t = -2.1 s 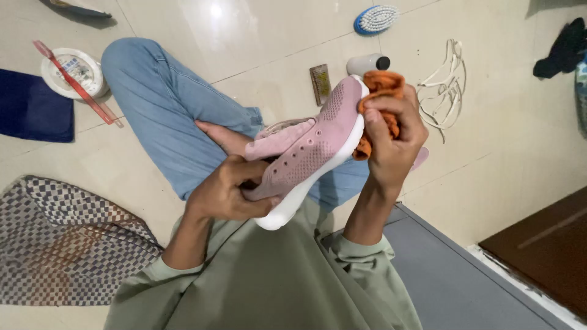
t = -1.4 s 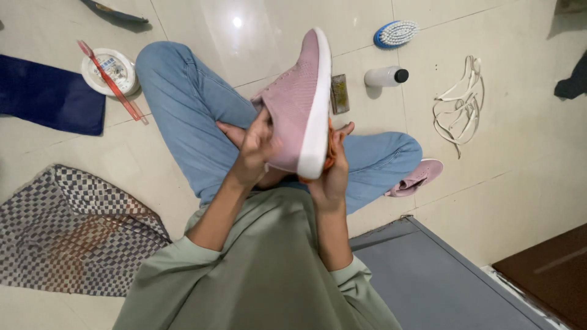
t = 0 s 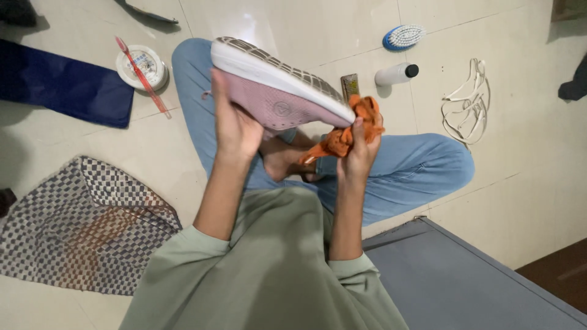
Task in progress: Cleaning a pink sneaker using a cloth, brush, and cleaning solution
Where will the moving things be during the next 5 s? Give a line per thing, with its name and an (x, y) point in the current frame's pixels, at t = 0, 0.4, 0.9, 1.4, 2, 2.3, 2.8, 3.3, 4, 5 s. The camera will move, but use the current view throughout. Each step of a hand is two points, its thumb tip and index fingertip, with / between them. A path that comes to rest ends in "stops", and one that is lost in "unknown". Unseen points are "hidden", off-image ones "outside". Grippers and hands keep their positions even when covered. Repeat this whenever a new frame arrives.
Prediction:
pink sneaker: (280, 92) (282, 102) (296, 117) (300, 125) (297, 120) (300, 119) (297, 113) (293, 116) (291, 106) (265, 70)
orange cloth: (350, 131) (353, 140) (353, 151) (344, 133) (320, 165) (333, 138) (313, 160) (326, 120) (314, 142) (305, 108)
left hand: (210, 72)/(239, 57) (278, 101)/(276, 87) (295, 119)/(299, 134) (311, 123)/(318, 110) (299, 118)/(305, 120) (311, 111)/(313, 114) (303, 98)/(303, 104) (295, 90)/(285, 110) (300, 78)/(287, 99) (259, 82)/(253, 77)
right hand: (363, 117)/(372, 103) (360, 125)/(371, 117) (366, 142)/(353, 123) (338, 127)/(331, 116) (310, 167)/(301, 159) (336, 141)/(322, 124) (301, 162)/(295, 147) (322, 116)/(316, 101) (301, 138)/(298, 130) (354, 99)/(386, 100)

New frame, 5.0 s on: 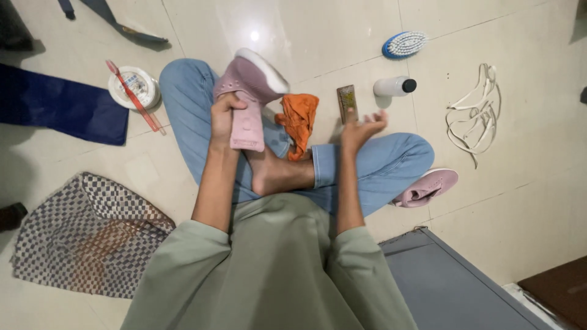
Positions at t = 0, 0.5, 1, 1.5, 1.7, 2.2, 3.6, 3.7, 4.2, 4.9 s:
pink sneaker: (249, 92) (285, 53) (290, 43) (286, 45) (280, 41) (283, 42) (268, 52) stops
white bottle with black cap: (394, 87) (397, 85) (369, 90) (337, 96) (382, 94) (371, 94) (326, 96) (325, 98) (325, 102) (323, 110)
left hand: (244, 103)/(239, 98) (271, 53)/(273, 52) (295, 52)/(291, 49) (290, 53)/(287, 56) (288, 53)/(273, 46) (266, 57)/(255, 45) (252, 78)/(253, 77) (251, 80)/(253, 78) (251, 81)/(253, 79) (291, 110)/(291, 104)
right hand: (350, 109)/(384, 110) (379, 76)/(399, 82) (342, 111)/(358, 95) (315, 120)/(329, 113) (389, 107)/(380, 103) (382, 103)/(367, 104) (332, 105)/(334, 94) (304, 102)/(346, 91) (337, 109)/(328, 98) (326, 110)/(331, 104)

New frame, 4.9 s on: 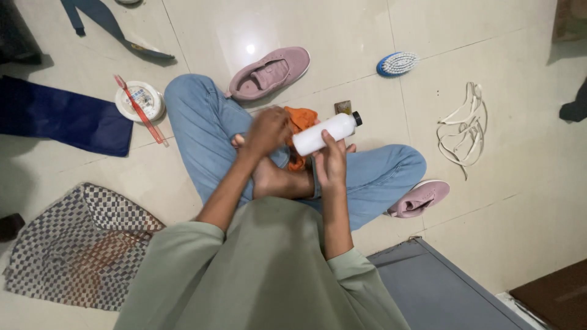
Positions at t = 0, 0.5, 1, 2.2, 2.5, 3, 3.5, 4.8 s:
orange cloth: (301, 124) (296, 113) (303, 127) (211, 125) (213, 112) (290, 139) (287, 153) (336, 155)
white bottle with black cap: (327, 133) (321, 146) (309, 156) (258, 157) (260, 139) (337, 165) (321, 135) (290, 141)
left hand: (289, 125)/(289, 119) (287, 106)/(292, 105) (318, 127)/(304, 117) (201, 97)/(208, 102) (214, 100)/(231, 106) (301, 116)/(299, 109) (295, 135)/(287, 108) (307, 158)/(283, 122)
right hand: (323, 127)/(328, 121) (309, 150)/(321, 134) (292, 161)/(298, 143) (349, 190)/(353, 143) (301, 169)/(336, 141) (291, 158)/(313, 133) (300, 168)/(333, 125) (357, 146)/(332, 130)

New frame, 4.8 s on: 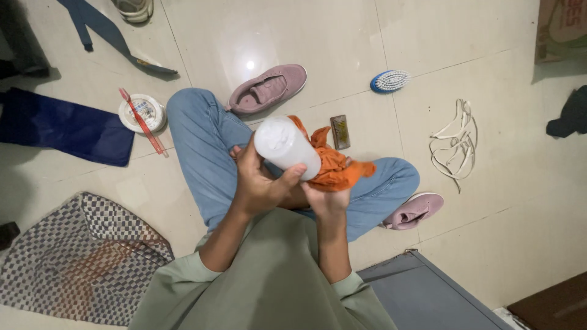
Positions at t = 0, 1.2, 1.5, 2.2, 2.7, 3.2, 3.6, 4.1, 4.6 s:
orange cloth: (332, 165) (326, 155) (328, 151) (333, 194) (328, 196) (334, 193) (317, 184) (317, 197) (322, 200)
white bottle with black cap: (287, 149) (297, 173) (304, 177) (298, 169) (301, 170) (275, 151) (279, 150) (292, 156) (304, 165)
left hand: (303, 166)/(281, 132) (326, 189)/(290, 151) (331, 194)/(298, 157) (317, 183)/(305, 155) (329, 193)/(305, 158) (295, 165)/(269, 139) (300, 162)/(273, 139) (305, 170)/(282, 147) (324, 191)/(294, 155)
right hand: (352, 157)/(328, 142) (358, 159)/(336, 146) (353, 167)/(329, 154) (334, 192)/(327, 165) (323, 185)/(328, 154) (373, 201)/(350, 171) (315, 187)/(341, 165) (332, 194)/(335, 168) (341, 191)/(345, 160)

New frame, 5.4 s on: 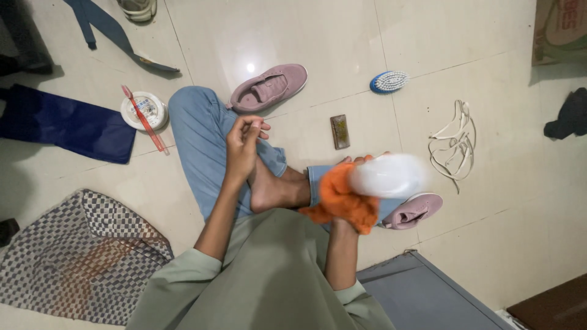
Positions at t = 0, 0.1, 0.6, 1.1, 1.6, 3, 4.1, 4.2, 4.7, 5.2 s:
orange cloth: (341, 197) (344, 191) (352, 192) (342, 193) (351, 181) (321, 187) (317, 184) stops
white bottle with black cap: (385, 177) (305, 166) (314, 166) (361, 207) (332, 197) (299, 160) (262, 146) (237, 147) (229, 151) (241, 161)
left hand: (255, 122)/(260, 119) (258, 122)/(262, 121) (259, 130)/(270, 128) (259, 132)/(271, 130) (268, 136)/(280, 136) (282, 165)/(281, 164) (250, 145)/(241, 141) (217, 136)/(238, 136) (208, 142)/(227, 131) (228, 137)/(256, 144)
right hand: (354, 184)/(358, 165) (350, 184)/(353, 166) (356, 183)/(361, 171) (373, 188)/(365, 170) (363, 192)/(356, 174) (342, 163)/(330, 155) (341, 167)/(325, 159) (339, 166)/(325, 160) (332, 164)/(319, 162) (334, 166)/(321, 163)

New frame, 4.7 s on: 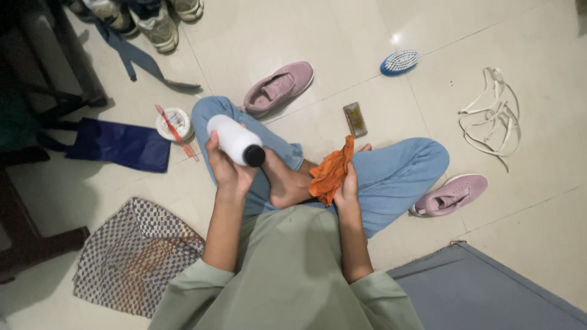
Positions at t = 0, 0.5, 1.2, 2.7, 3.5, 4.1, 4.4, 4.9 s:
orange cloth: (332, 172) (332, 173) (333, 174) (336, 169) (324, 163) (327, 159) (334, 144) (337, 149)
white bottle with black cap: (236, 141) (248, 149) (235, 141) (287, 156) (281, 142) (306, 137) (309, 125) (312, 130)
left hand: (214, 133)/(233, 125) (233, 128)/(260, 133) (259, 136)/(217, 121) (276, 135)/(283, 136) (298, 153)/(266, 137) (286, 138)/(270, 111) (271, 132)/(276, 134) (292, 143)/(288, 145)
right hand: (348, 153)/(335, 152) (347, 152)/(334, 151) (349, 153)/(336, 152) (348, 151)/(336, 151) (329, 159)/(321, 151) (306, 165)/(328, 140) (317, 153)/(340, 127) (332, 142)/(342, 128)

